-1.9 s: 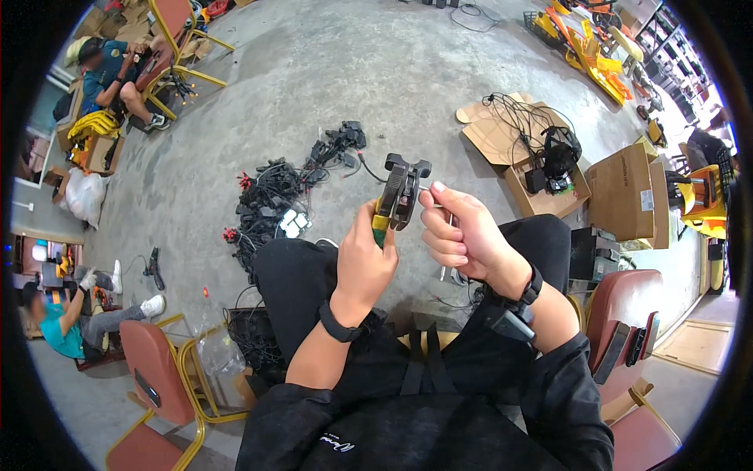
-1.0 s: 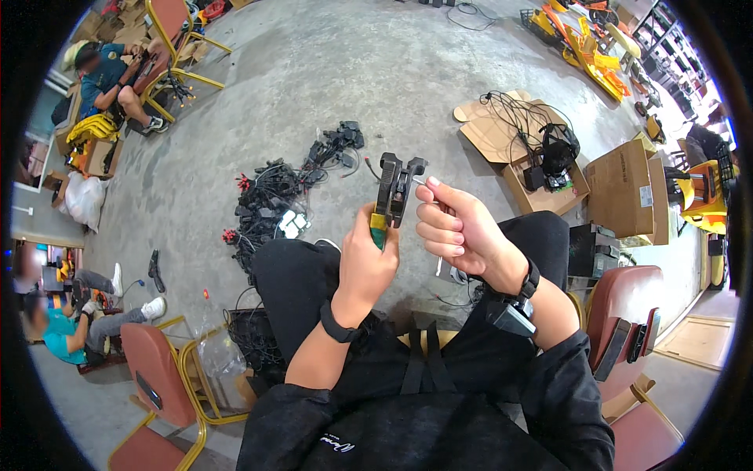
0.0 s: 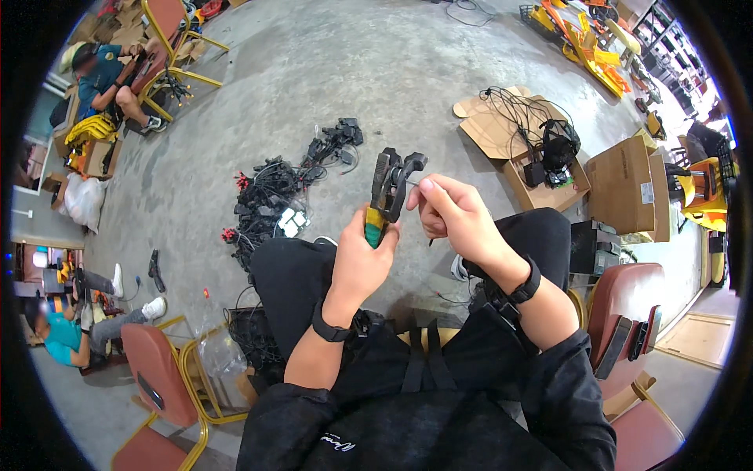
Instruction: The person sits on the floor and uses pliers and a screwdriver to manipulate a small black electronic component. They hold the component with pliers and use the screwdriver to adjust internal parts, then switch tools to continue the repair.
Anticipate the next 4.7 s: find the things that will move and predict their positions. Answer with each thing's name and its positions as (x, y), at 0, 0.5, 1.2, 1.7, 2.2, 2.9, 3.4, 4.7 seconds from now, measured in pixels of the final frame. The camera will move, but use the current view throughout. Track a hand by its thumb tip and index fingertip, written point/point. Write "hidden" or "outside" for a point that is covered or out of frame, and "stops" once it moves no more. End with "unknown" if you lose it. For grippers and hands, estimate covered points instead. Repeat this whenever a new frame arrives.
left hand: (396, 226)/(389, 218) (388, 219)/(374, 207) (390, 221)/(382, 212) (387, 220)/(375, 202) (405, 225)/(401, 220) (387, 219)/(377, 203) (397, 219)/(390, 211) (389, 218)/(380, 201)
right hand: (425, 179)/(412, 207) (435, 175)/(428, 204) (428, 177)/(415, 205) (431, 177)/(424, 203) (423, 189)/(421, 203) (427, 181)/(425, 207) (425, 179)/(415, 208) (434, 175)/(425, 209)

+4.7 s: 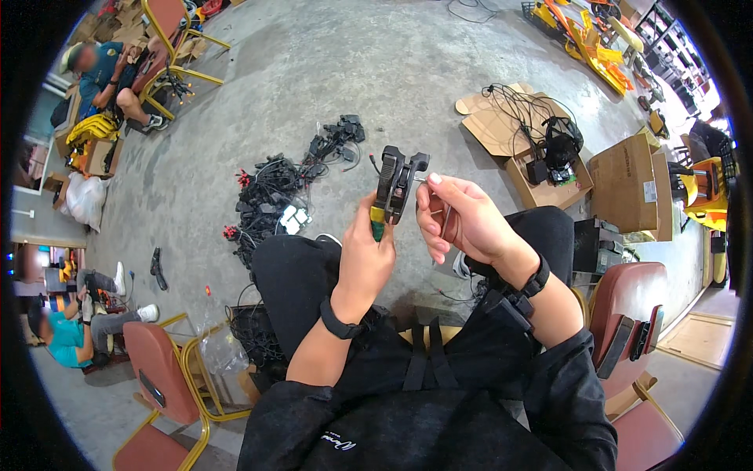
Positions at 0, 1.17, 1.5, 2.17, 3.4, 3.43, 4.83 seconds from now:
pliers with green and yellow handles: (379, 207) (382, 209) (380, 211) (377, 209) (363, 203) stops
black brake lever assembly: (402, 184) (405, 184) (402, 187) (401, 185) (386, 176) (387, 176) (392, 180)
silver hex key: (446, 212) (451, 215) (443, 198) (441, 215) (428, 202) (428, 202) (434, 189)
left hand: (390, 215)/(381, 198) (392, 221)/(383, 201) (399, 222)/(393, 210) (391, 221)/(382, 199) (388, 208)/(377, 203) (388, 208)/(376, 204) (390, 212)/(379, 209)
right hand: (435, 172)/(426, 206) (436, 173)/(431, 201) (424, 193)/(430, 196) (434, 177)/(421, 205) (427, 176)/(416, 205) (426, 176)/(415, 205) (420, 188)/(422, 180)

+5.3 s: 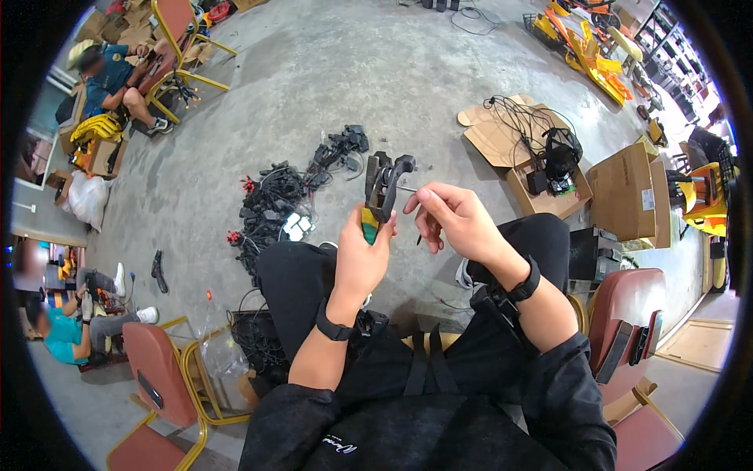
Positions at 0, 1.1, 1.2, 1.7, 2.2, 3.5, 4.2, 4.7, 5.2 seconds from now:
silver hex key: (427, 208) (433, 191) (432, 193) (438, 213) (438, 193) (440, 212) (442, 215) (442, 213) (436, 191)
left hand: (393, 217)/(387, 214) (398, 217)/(391, 216) (395, 215)/(388, 213) (395, 216)/(383, 211) (394, 219)/(385, 208) (397, 219)/(388, 209) (395, 217)/(383, 211) (384, 221)/(374, 201) (397, 216)/(393, 213)
right hand: (423, 190)/(411, 210) (424, 191)/(423, 183) (425, 188)/(418, 196) (430, 182)/(419, 211) (426, 189)/(426, 184) (432, 178)/(419, 210) (435, 178)/(421, 210) (428, 186)/(417, 209) (421, 197)/(421, 189)

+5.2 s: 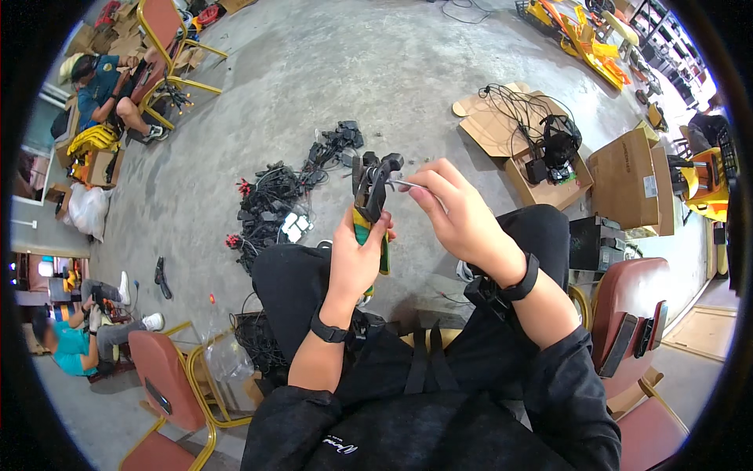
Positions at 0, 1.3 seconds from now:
silver hex key: (425, 190) (444, 171)
left hand: (388, 215)/(384, 213) (378, 224)/(367, 203)

